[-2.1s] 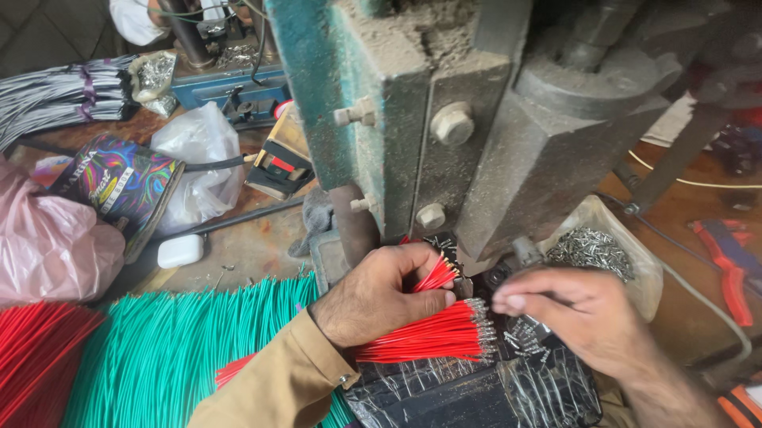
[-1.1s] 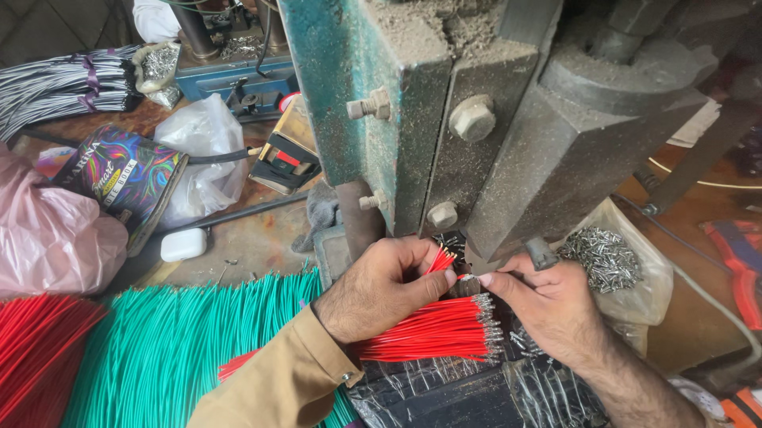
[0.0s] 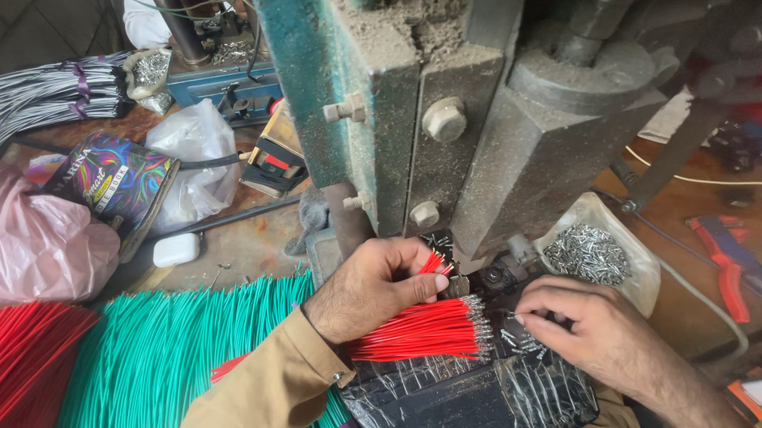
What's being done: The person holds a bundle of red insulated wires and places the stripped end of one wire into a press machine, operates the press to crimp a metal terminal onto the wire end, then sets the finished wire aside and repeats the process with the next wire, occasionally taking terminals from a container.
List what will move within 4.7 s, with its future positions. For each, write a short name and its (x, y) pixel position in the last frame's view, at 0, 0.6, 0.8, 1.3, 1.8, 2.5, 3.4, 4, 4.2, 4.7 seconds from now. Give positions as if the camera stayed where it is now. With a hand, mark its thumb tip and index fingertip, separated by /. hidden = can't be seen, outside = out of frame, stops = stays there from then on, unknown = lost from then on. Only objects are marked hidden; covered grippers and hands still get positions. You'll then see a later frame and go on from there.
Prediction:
left hand: (443, 283)/(435, 288) (444, 285)/(431, 290) (443, 280)/(424, 292) (440, 277)/(424, 290) (443, 281)/(431, 289) (445, 286)/(435, 284) (446, 289)/(440, 287) (451, 298)/(437, 295) (445, 284)/(437, 291) (444, 279)/(428, 290)
right hand: (526, 322)/(523, 311) (525, 323)/(526, 315) (530, 303)/(519, 285) (482, 279)/(477, 277) (481, 284)/(473, 280) (510, 285)/(502, 274) (479, 280)/(473, 278) (519, 333)/(503, 317) (523, 340)/(513, 324) (498, 279)/(486, 273)

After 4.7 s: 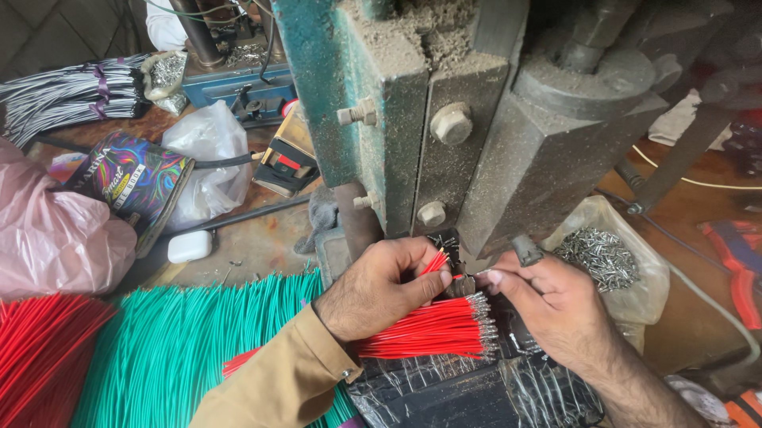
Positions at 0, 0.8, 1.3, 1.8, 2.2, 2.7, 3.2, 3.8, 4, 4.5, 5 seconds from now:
left hand: (450, 279)/(434, 289) (448, 280)/(438, 288) (447, 282)/(442, 287) (446, 280)/(437, 287) (449, 284)/(439, 287) (453, 300)/(447, 299) (448, 286)/(443, 284) (448, 280)/(442, 286) (447, 285)/(441, 288) (450, 301)/(444, 300) (448, 286)/(444, 284)
right hand: (503, 280)/(491, 274) (486, 287)/(476, 282) (537, 319)/(535, 313) (491, 277)/(484, 272) (485, 279)/(483, 283) (525, 316)/(513, 303) (538, 307)/(533, 299) (483, 279)/(479, 281) (486, 281)/(483, 282) (521, 313)/(510, 300) (541, 298)/(527, 282)

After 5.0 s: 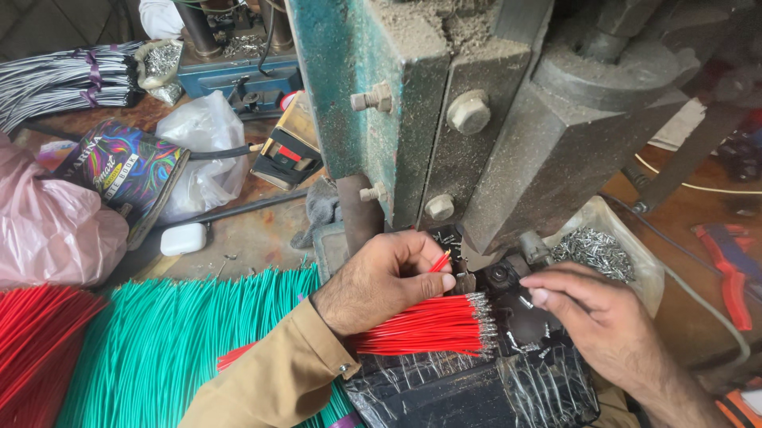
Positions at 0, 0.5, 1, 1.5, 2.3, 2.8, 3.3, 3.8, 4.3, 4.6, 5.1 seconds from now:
left hand: (449, 283)/(445, 281) (448, 281)/(445, 280) (448, 280)/(439, 266) (451, 278)/(430, 272) (452, 290)/(445, 272) (447, 279)/(442, 273) (443, 277)/(441, 275) (443, 283)/(439, 283) (450, 288)/(443, 291) (446, 278)/(445, 271) (449, 278)/(444, 283)
right hand: (540, 297)/(526, 280) (486, 274)/(480, 274) (482, 278)/(478, 278) (482, 277)/(478, 279) (519, 330)/(509, 315) (533, 313)/(527, 307) (489, 276)/(484, 275) (484, 279)/(480, 279) (539, 305)/(533, 289) (535, 305)/(536, 294) (483, 277)/(475, 280)

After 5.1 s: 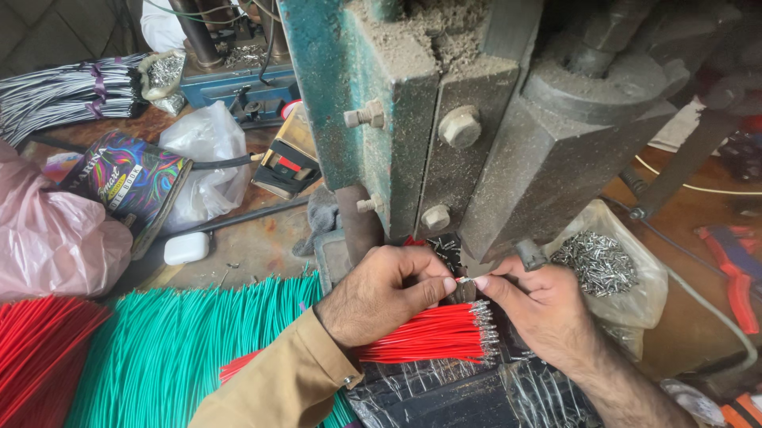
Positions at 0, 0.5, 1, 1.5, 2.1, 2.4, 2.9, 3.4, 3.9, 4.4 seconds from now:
bundle of red wires: (410, 334) (411, 333) (412, 339) (419, 354) (421, 377) (419, 390) (425, 393) (396, 365) stops
left hand: (450, 287)/(445, 291) (453, 287)/(441, 294) (459, 308)/(449, 310) (456, 292)/(444, 300) (481, 372)/(462, 337) (477, 396)/(473, 344) (421, 365)/(411, 325) (387, 332)/(358, 279) (374, 339)/(375, 290) (379, 341)/(374, 304)
right hand: (485, 285)/(477, 287) (485, 285)/(483, 286) (535, 421)/(526, 402) outside outside outside/(523, 400) (515, 425)/(491, 397) outside/(491, 403) outside/(492, 406) outside/(484, 400)

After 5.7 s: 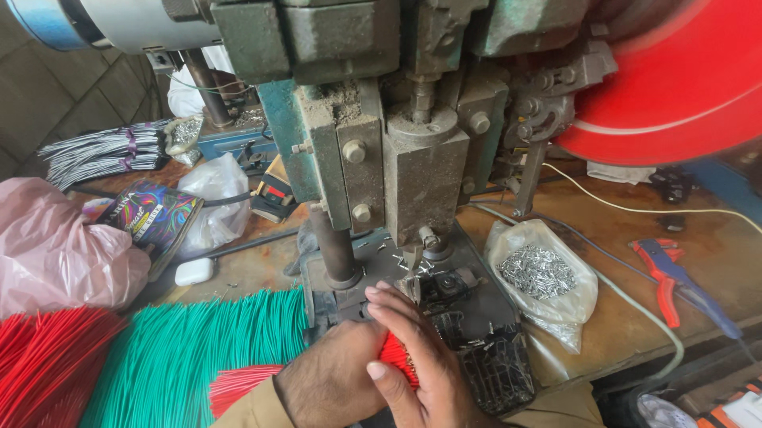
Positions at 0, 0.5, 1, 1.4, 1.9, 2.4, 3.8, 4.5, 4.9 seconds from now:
bundle of red wires: (387, 357) (377, 358) (371, 362) (366, 348) (365, 335) stops
left hand: (398, 379)/(406, 355) (405, 362)/(401, 352) (408, 322)/(399, 333) (405, 311)/(397, 322) (399, 291)/(397, 296) (398, 281)/(395, 286) stops
right hand: (376, 363)/(382, 300) (377, 362)/(372, 312) (474, 329)/(458, 294) (497, 329)/(496, 322) (492, 331)/(487, 318) (479, 297)/(476, 292) (428, 278)/(423, 279) (430, 291)/(423, 284) (473, 335)/(469, 324)

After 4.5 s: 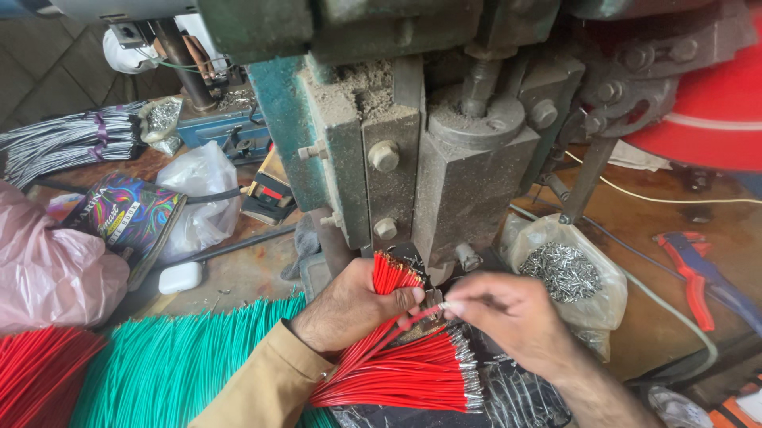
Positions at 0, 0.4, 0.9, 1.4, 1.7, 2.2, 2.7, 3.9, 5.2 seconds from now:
right hand: (458, 308)/(449, 299) (507, 356)/(502, 344) (498, 303)/(489, 294) (453, 292)/(448, 292) (453, 292)/(448, 292) (481, 316)/(471, 310) (505, 330)/(498, 313) (456, 290)/(453, 296) (458, 288)/(453, 287)

